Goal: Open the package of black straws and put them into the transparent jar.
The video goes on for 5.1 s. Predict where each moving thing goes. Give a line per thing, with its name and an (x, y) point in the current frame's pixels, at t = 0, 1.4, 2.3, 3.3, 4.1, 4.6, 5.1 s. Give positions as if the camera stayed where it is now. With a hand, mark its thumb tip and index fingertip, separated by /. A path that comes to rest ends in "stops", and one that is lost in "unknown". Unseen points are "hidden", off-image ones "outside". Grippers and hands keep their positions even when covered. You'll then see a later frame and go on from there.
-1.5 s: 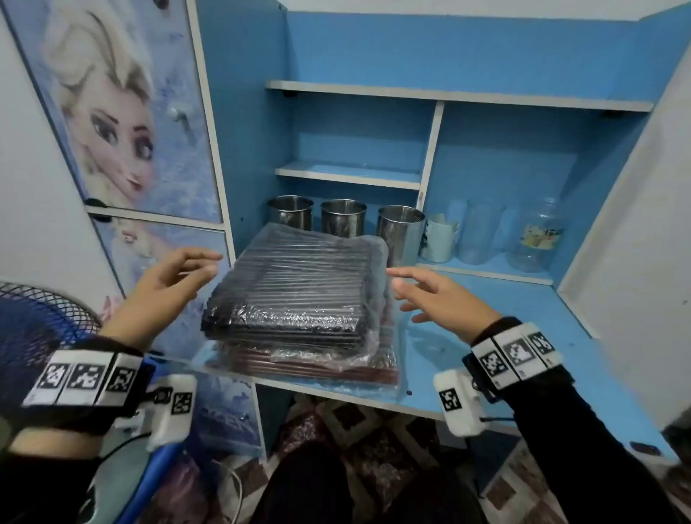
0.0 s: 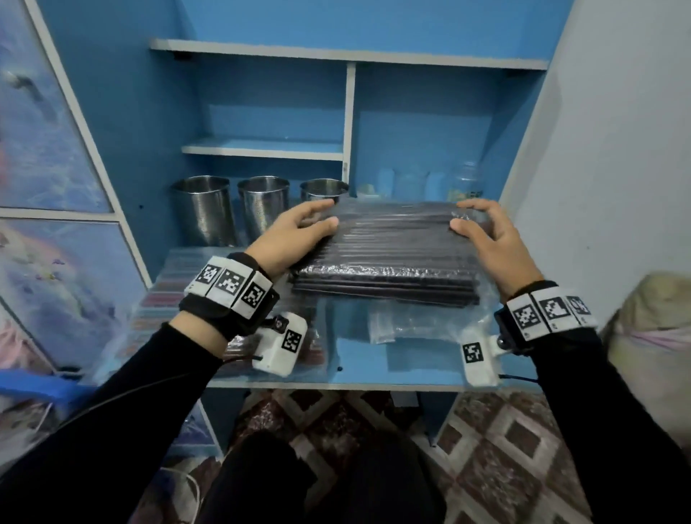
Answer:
clear plastic bag of black straws: (387, 254) (420, 262) (431, 262) (426, 269) stops
left hand: (337, 222)/(337, 204) (381, 270)/(375, 264) (391, 293)/(395, 261) (370, 276)/(385, 275) (358, 267)/(368, 253) (357, 267)/(364, 226) (343, 257)/(352, 235)
right hand: (449, 220)/(456, 209) (469, 276)/(467, 265) (495, 282)/(504, 273) (485, 308)/(477, 281) (502, 269)/(503, 264) (516, 261)/(513, 253) (520, 244)/(519, 235)

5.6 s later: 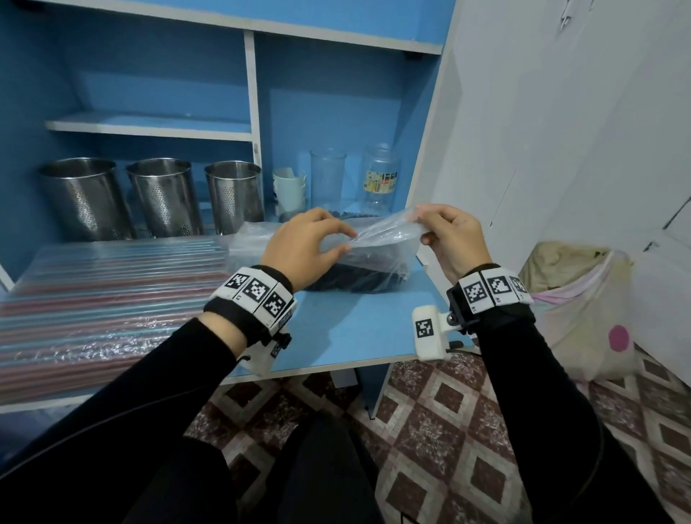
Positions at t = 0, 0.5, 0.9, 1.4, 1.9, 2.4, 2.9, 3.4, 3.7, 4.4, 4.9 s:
clear plastic bag of black straws: (356, 253) (350, 242) (348, 249) (349, 259) (343, 257) (341, 253) (335, 254) (337, 255) (332, 253) (338, 252) (340, 255)
left hand: (351, 243)/(355, 232) (326, 187)/(327, 189) (340, 203)/(341, 205) (349, 234)/(352, 238) (330, 242)/(342, 243) (318, 232)/(325, 218) (284, 234)/(302, 228) (268, 261)/(308, 231) (278, 265)/(279, 225) (324, 262)/(303, 215) (309, 272)/(303, 263)
right hand: (417, 214)/(413, 214) (436, 200)/(433, 207) (387, 197)/(380, 208) (355, 230)/(358, 238) (354, 233)/(362, 244) (380, 245)/(373, 233) (385, 234)/(377, 231) (410, 249)/(376, 217) (394, 259)/(373, 218) (380, 240)/(384, 238) (392, 249)/(391, 242)

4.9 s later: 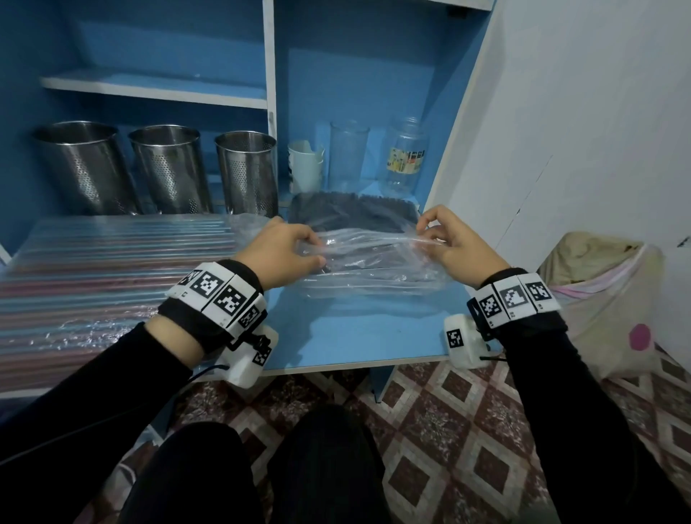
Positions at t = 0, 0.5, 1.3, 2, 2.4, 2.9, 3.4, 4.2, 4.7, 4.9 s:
clear plastic bag of black straws: (362, 244) (365, 258) (355, 265) (378, 245) (380, 234) (388, 242) (387, 216) (372, 200) (375, 207) (381, 214)
left hand: (327, 262)/(320, 251) (322, 220)/(323, 236) (308, 293)/(324, 241) (319, 230)/(342, 185) (324, 209)/(329, 198) (343, 249)/(350, 224) (351, 192)/(341, 195) (361, 236)/(328, 197) (370, 245)/(339, 200) (368, 243)/(345, 210)
right hand: (420, 240)/(421, 233) (404, 265)/(406, 254) (399, 273)/(390, 248) (431, 227)/(414, 185) (432, 214)/(419, 201) (430, 199)/(432, 207) (439, 178)/(433, 183) (396, 199)/(427, 181) (407, 211)/(433, 169) (419, 213)/(434, 187)

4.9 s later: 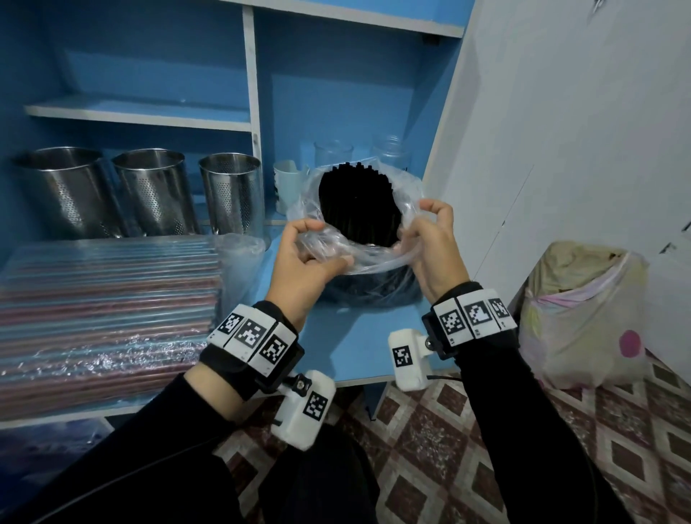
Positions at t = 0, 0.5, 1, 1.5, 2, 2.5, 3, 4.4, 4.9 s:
clear plastic bag of black straws: (362, 232) (361, 235) (364, 243) (364, 230) (357, 264) (362, 272) (361, 286) (354, 303) (358, 240)
left hand: (350, 261)/(326, 230) (308, 259)/(307, 236) (306, 230)/(314, 238) (303, 230)/(317, 230) (317, 249)/(317, 238) (300, 234)/(304, 237) (316, 236)/(326, 242) (291, 280)/(287, 271) (281, 253)/(284, 217)
right hand: (398, 231)/(412, 205) (427, 207)/(428, 217) (431, 241)/(418, 228) (416, 221)/(411, 221) (384, 236)/(389, 250) (408, 223)/(402, 220) (405, 220)/(401, 226) (401, 289)/(395, 277) (425, 239)/(424, 234)

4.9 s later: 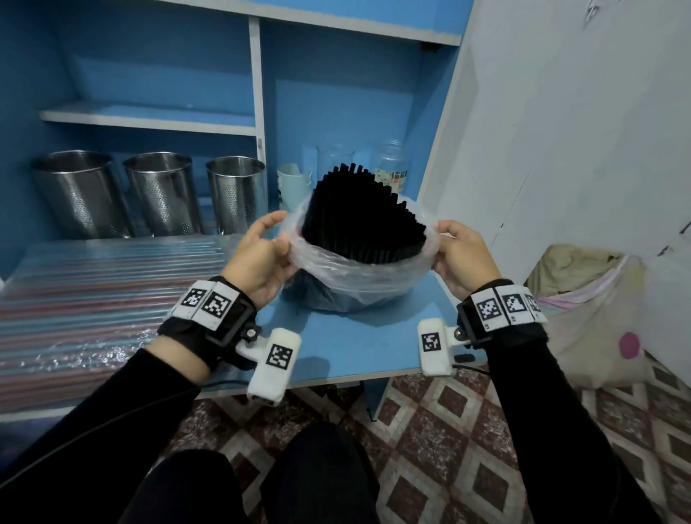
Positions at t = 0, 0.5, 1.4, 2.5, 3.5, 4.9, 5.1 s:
clear plastic bag of black straws: (360, 240) (347, 244) (341, 225) (327, 261) stops
transparent jar with yellow label: (391, 173) (391, 173) (391, 173) (391, 173) (382, 174) (411, 255) (410, 251)
left hand: (285, 252)/(289, 217) (275, 238)/(281, 233) (265, 214)/(272, 210) (292, 228)/(295, 219) (265, 177)/(211, 157) (286, 238)/(299, 226) (283, 236)/(301, 226)
right hand: (424, 239)/(423, 233) (430, 265)/(426, 250) (420, 224)/(410, 220) (351, 220)/(349, 213) (378, 156)/(411, 155) (415, 219)/(462, 196) (386, 189)/(397, 184)

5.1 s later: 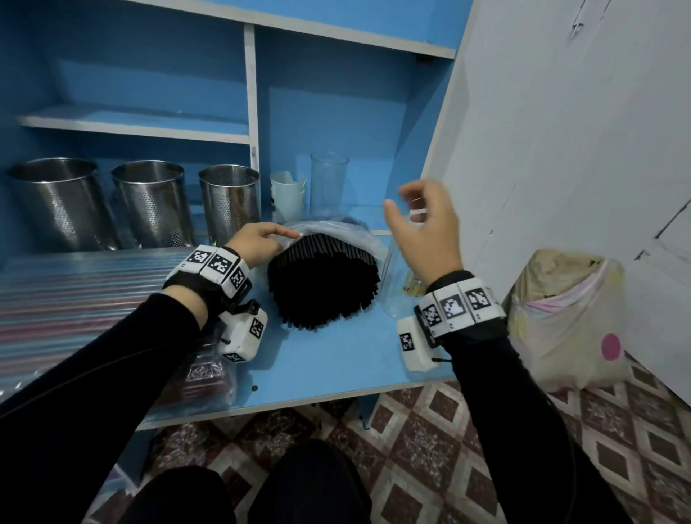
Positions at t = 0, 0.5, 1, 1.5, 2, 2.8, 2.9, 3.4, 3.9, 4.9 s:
clear plastic bag of black straws: (324, 272) (306, 276) (307, 278) (314, 277) (335, 266) stops
transparent jar with yellow label: (404, 279) (404, 279) (404, 279) (404, 279) (404, 279) (404, 279) (404, 279) (404, 279) (433, 254) (411, 274)
bunch of black straws: hidden hidden hidden (326, 260) (363, 262) (401, 231) (387, 260) (382, 270) (515, 151) (412, 267)
left hand: (279, 246)/(298, 236) (305, 266)/(306, 233) (302, 269)/(305, 234) (302, 268)/(305, 234) (357, 281)/(370, 232) (426, 254)/(413, 248) (412, 276)/(406, 267) (403, 288)/(408, 292) (443, 260)/(401, 208) (358, 230)/(371, 212)
right hand: (388, 202)/(398, 197) (313, 257)/(310, 244) (320, 267)/(323, 254) (344, 269)/(334, 256) (367, 281)/(355, 263) (405, 172)/(401, 162) (388, 197)/(382, 187) (368, 258)/(397, 212) (478, 135)/(486, 152) (395, 167)/(400, 165)

